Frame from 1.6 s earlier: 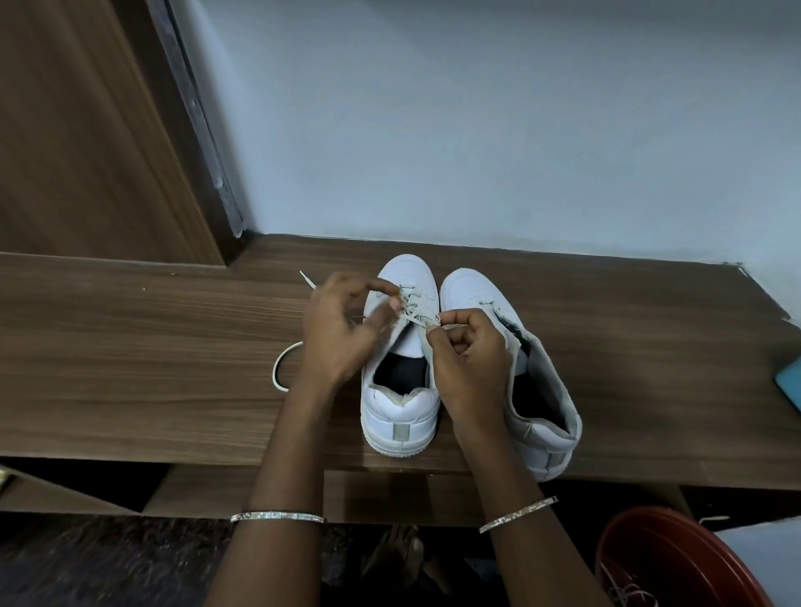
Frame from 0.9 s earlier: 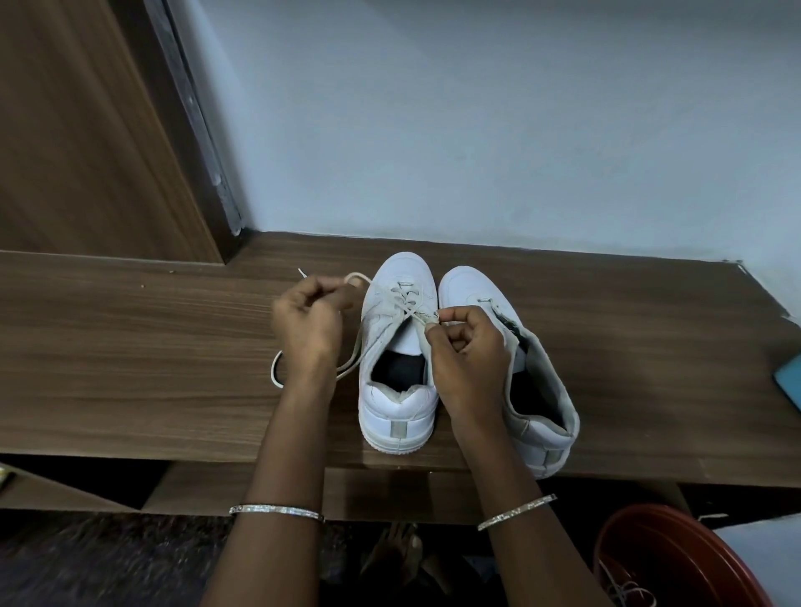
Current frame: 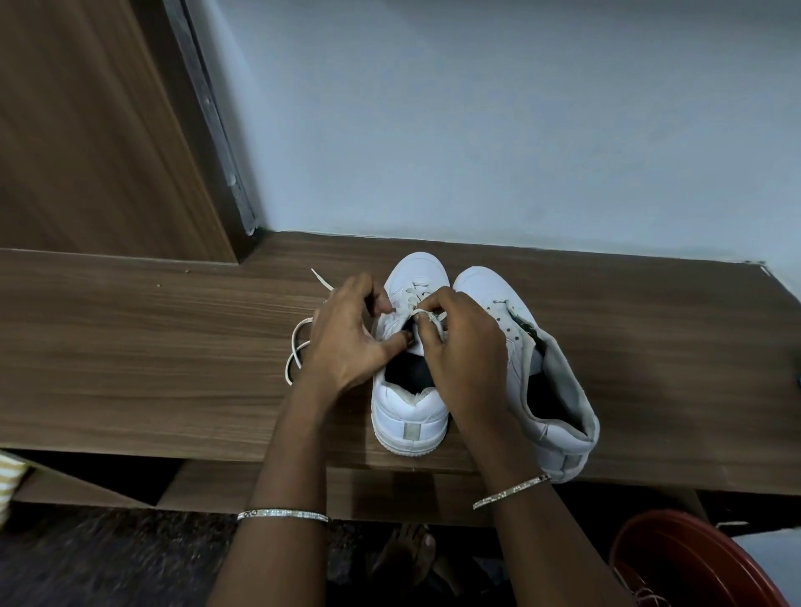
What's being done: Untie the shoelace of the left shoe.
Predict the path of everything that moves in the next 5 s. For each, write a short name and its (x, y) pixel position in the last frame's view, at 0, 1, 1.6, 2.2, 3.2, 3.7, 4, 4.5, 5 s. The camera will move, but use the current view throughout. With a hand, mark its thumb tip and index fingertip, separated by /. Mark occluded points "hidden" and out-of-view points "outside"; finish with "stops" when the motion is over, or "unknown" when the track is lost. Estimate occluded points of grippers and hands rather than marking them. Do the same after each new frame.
white shoelace: (413, 313) (411, 312) (415, 314) (450, 310) (451, 309) (418, 314) (441, 303) (418, 302) (419, 308)
left hand: (413, 334)/(387, 311) (404, 332)/(382, 338) (401, 333)/(382, 339) (405, 333)/(381, 337) (407, 334)/(382, 342) (405, 334)/(383, 343) (404, 335)/(382, 342) (396, 293)/(399, 300) (420, 316)/(426, 300)
right hand: (425, 313)/(426, 310) (424, 312)/(423, 311) (420, 323)/(415, 307) (526, 288)/(527, 275) (519, 291)/(518, 278) (419, 321)/(420, 316) (486, 284)/(486, 291) (446, 304)/(448, 299) (439, 318)/(457, 344)

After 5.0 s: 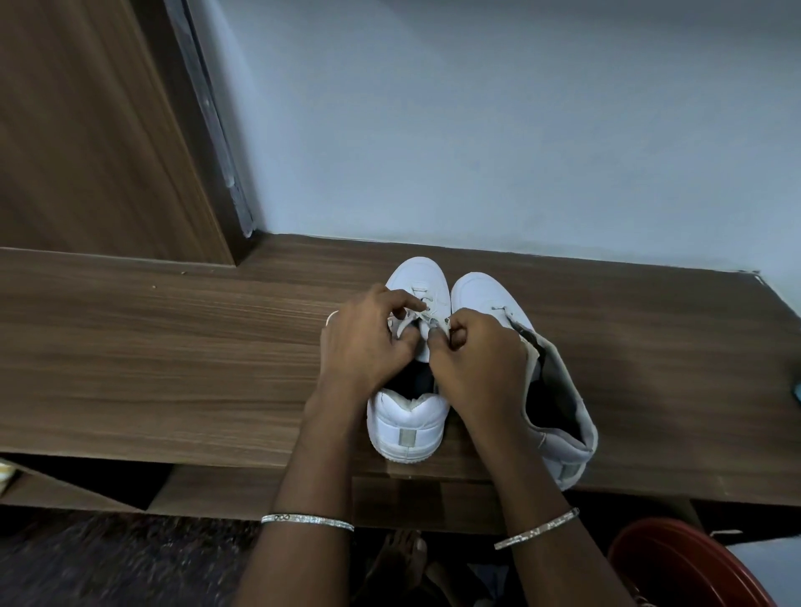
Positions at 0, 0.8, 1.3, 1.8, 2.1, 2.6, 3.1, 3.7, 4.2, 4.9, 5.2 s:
white shoelace: (418, 313) (420, 311) (394, 304) (414, 313) (401, 301) (404, 307) (411, 309) (372, 318) (415, 312) (372, 318) (412, 312)
left hand: (419, 321)/(425, 306) (415, 316)/(417, 305) (370, 304)/(383, 290) (413, 317)/(413, 309) (393, 286)/(388, 287) (384, 303)/(398, 289) (415, 309)/(410, 304) (329, 296)/(340, 276) (416, 312)/(413, 310) (325, 301)/(325, 280) (423, 328)/(424, 312)

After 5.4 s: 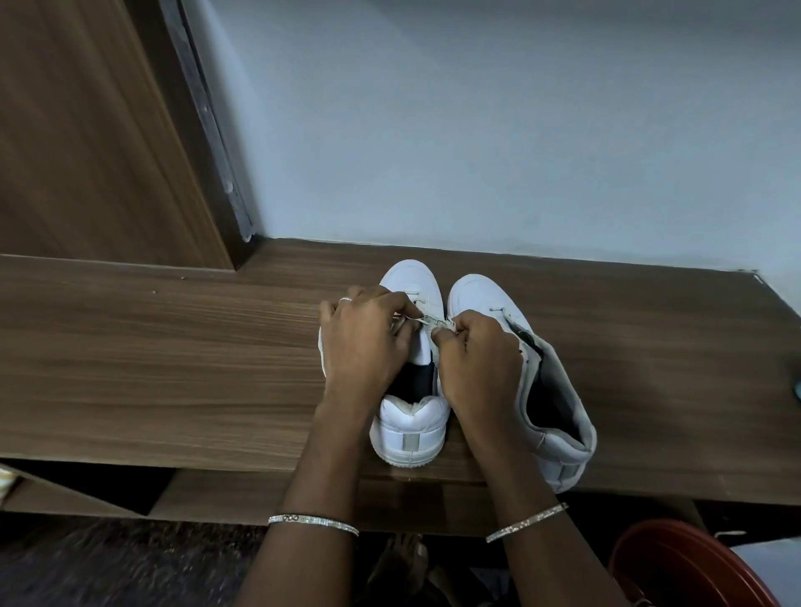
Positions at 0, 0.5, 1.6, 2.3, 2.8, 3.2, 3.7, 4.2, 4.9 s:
white shoelace: (412, 317) (403, 307) (399, 319) (404, 317) (430, 305) (408, 314) (420, 304) (411, 306) (447, 321)
left hand: (413, 320)/(415, 316) (392, 297)/(388, 293) (392, 328)/(380, 336) stops
right hand: (443, 328)/(459, 351) (449, 327)/(460, 348) (409, 323)/(411, 318) (403, 333)/(400, 316) (494, 285)/(491, 286) (406, 325)/(403, 310) (447, 298)/(443, 298) (413, 316)/(414, 302) (515, 292)/(514, 286)

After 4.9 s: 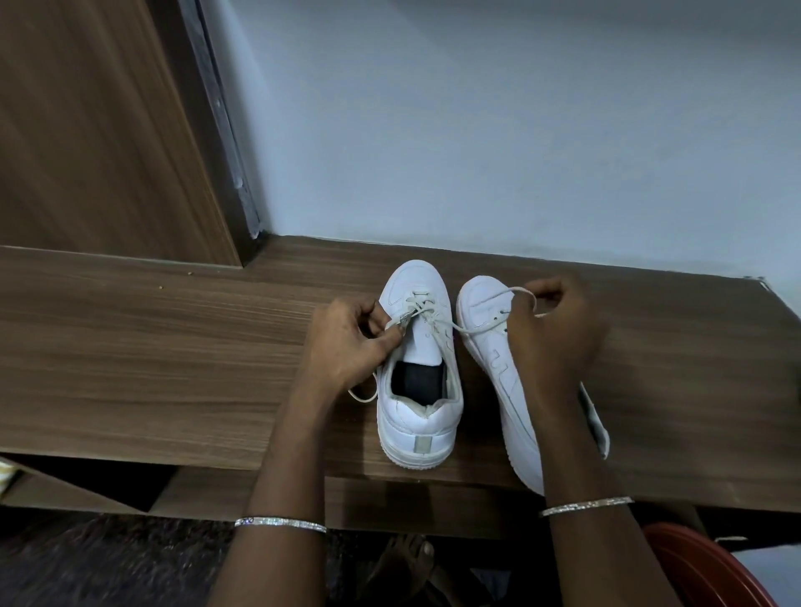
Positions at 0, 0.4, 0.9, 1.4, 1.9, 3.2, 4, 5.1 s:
white shoelace: (458, 323) (421, 309) (423, 309) (414, 318) (433, 311) (418, 317) (429, 312) (422, 317)
left hand: (401, 328)/(386, 338) (407, 327)/(406, 305) (411, 312)/(401, 311) (407, 325)/(403, 326) (408, 321)/(398, 328) stops
right hand: (528, 295)/(527, 288) (422, 320)/(430, 315) (451, 323)/(445, 314) (421, 330)/(424, 320) (460, 306)/(458, 305) (419, 328)/(415, 313) (450, 306)/(450, 292) (419, 326)/(420, 311)

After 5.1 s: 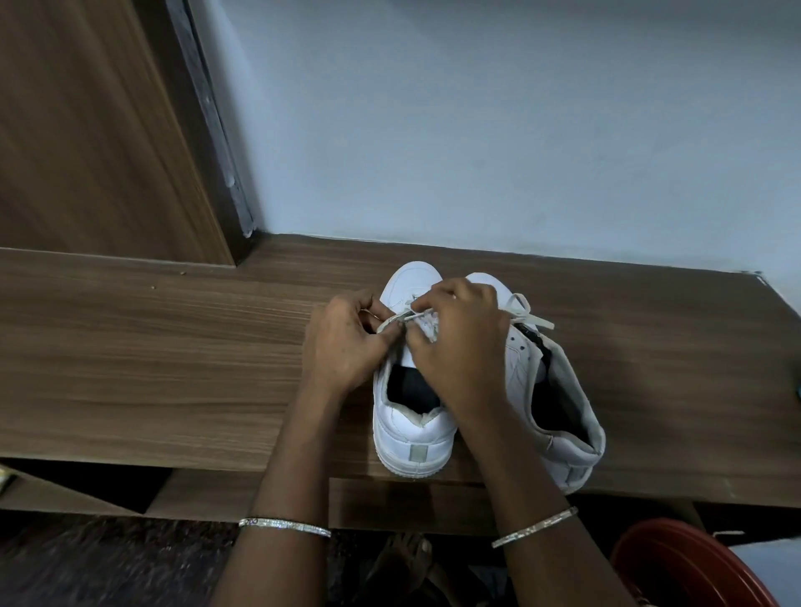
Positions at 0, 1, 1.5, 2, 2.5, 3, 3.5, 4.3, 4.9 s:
white shoelace: (417, 314) (415, 312) (431, 307) (459, 314) (433, 316) (419, 302) (413, 303) (425, 312) (379, 308)
left hand: (403, 321)/(392, 326) (400, 323)/(390, 327) (400, 323)/(390, 327) (411, 317)/(420, 295) (414, 309)/(416, 305) (408, 304)/(410, 290) (412, 295)/(410, 298) (420, 315)/(419, 311) (315, 307)/(319, 303)
right hand: (414, 323)/(414, 309) (411, 316)/(412, 302) (468, 299)/(461, 304) (520, 304)/(506, 298) (426, 363)/(443, 339) (447, 339)/(461, 344) (452, 335)/(469, 343) stops

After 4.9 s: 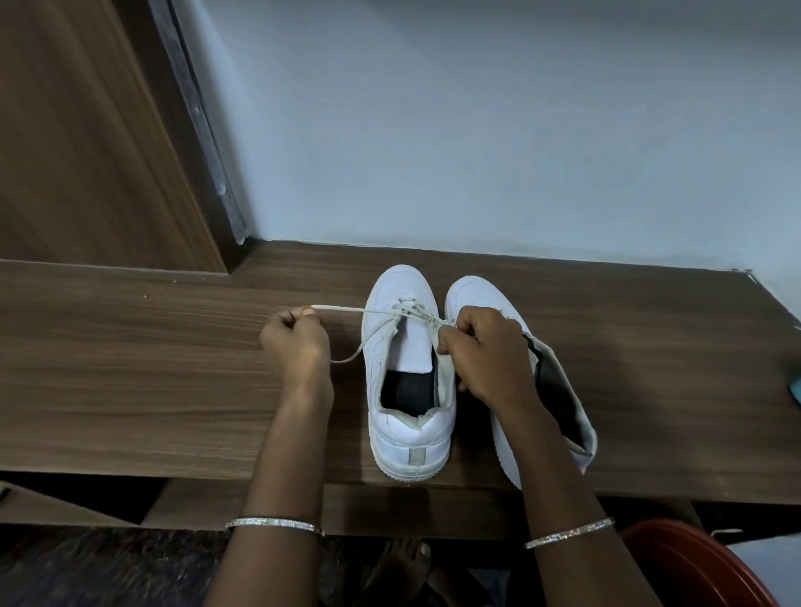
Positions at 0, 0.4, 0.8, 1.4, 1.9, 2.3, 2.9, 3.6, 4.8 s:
white shoelace: (372, 313) (409, 314) (407, 308) (359, 312) (393, 319) (410, 318) (386, 315) (404, 318) (400, 318)
left hand: (308, 314)/(312, 310) (413, 322)/(415, 311) (395, 304)/(398, 302) (299, 311)/(272, 303) (406, 322)/(407, 307) (412, 320)/(411, 306) (366, 309)/(363, 321) (403, 318)/(403, 308) (411, 314)/(406, 316)
right hand: (445, 334)/(466, 349) (444, 332)/(468, 348) (443, 328)/(469, 349) (443, 326)/(469, 348) (433, 330)/(446, 334) (438, 335)/(449, 342) (434, 337)/(446, 345) (434, 335)/(456, 349) (432, 335)/(447, 344)

